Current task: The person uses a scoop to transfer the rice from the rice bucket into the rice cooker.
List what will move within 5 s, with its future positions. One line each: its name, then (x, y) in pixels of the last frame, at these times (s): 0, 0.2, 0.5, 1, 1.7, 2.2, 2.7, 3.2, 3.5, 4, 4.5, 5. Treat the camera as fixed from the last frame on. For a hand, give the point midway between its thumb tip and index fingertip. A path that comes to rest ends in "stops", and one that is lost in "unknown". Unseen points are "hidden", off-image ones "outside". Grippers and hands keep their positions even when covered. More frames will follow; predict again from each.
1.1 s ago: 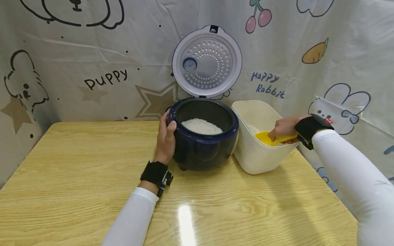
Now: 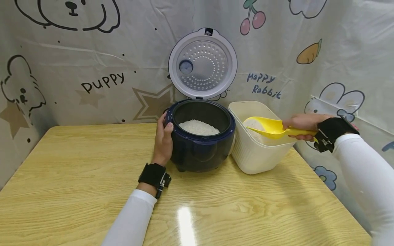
yellow plastic scoop: (273, 128) (275, 127) (275, 121) (265, 110) (239, 105) (234, 100) (226, 98) (222, 99) (236, 97) (260, 104) (260, 122) (253, 125)
right hand: (279, 133) (280, 132) (280, 127) (270, 117) (245, 113) (241, 110) (231, 107) (233, 108) (241, 106) (262, 113) (262, 124) (253, 127)

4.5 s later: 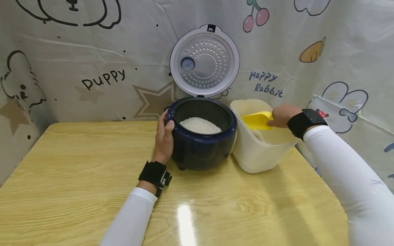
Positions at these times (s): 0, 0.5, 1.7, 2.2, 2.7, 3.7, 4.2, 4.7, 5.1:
yellow plastic scoop: (262, 121) (254, 124) (250, 123) (250, 123) (250, 123) (249, 123) (249, 123) (251, 127) (257, 132)
right hand: (264, 123) (255, 126) (249, 129) (248, 131) (248, 131) (247, 130) (247, 131) (250, 132) (256, 136)

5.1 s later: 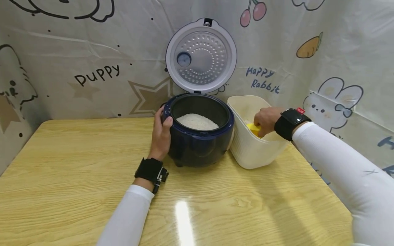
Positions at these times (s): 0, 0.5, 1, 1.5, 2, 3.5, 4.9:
yellow plastic scoop: (254, 128) (259, 133) (262, 136) (260, 136) (263, 133) (275, 108) (219, 100)
right hand: (253, 132) (259, 137) (262, 140) (260, 141) (263, 136) (279, 114) (229, 108)

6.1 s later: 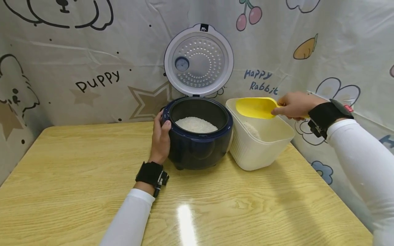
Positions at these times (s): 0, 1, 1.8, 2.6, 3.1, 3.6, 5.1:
yellow plastic scoop: (263, 108) (266, 136) (263, 138) (258, 137) (261, 135) (267, 131) (248, 106)
right hand: (266, 115) (269, 135) (266, 141) (259, 142) (262, 139) (271, 134) (255, 114)

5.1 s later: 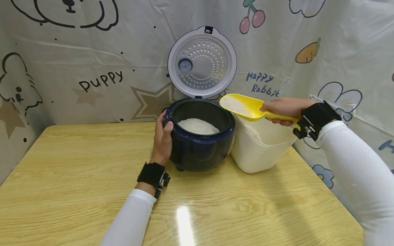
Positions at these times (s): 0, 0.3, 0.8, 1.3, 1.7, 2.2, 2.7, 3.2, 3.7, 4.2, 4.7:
yellow plastic scoop: (251, 109) (234, 104) (223, 97) (217, 98) (230, 96) (258, 101) (260, 115) (255, 123) (250, 125) (247, 124) (251, 130)
right hand: (258, 116) (242, 112) (230, 109) (226, 108) (238, 107) (260, 111) (263, 120) (257, 125) (250, 128) (243, 130) (250, 135)

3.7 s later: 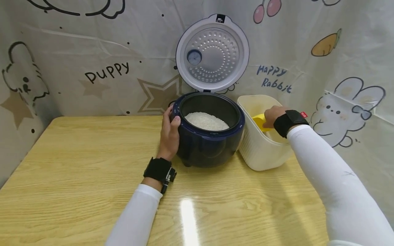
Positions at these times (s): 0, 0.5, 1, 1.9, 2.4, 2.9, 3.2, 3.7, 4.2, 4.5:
yellow plastic scoop: (260, 122) (256, 121) (261, 127) (271, 137) (272, 138) (276, 136) (280, 134) (286, 131) (287, 124) (286, 120)
right hand: (260, 125) (252, 127) (260, 132) (272, 144) (271, 144) (275, 140) (281, 138) (287, 135) (291, 130) (290, 127)

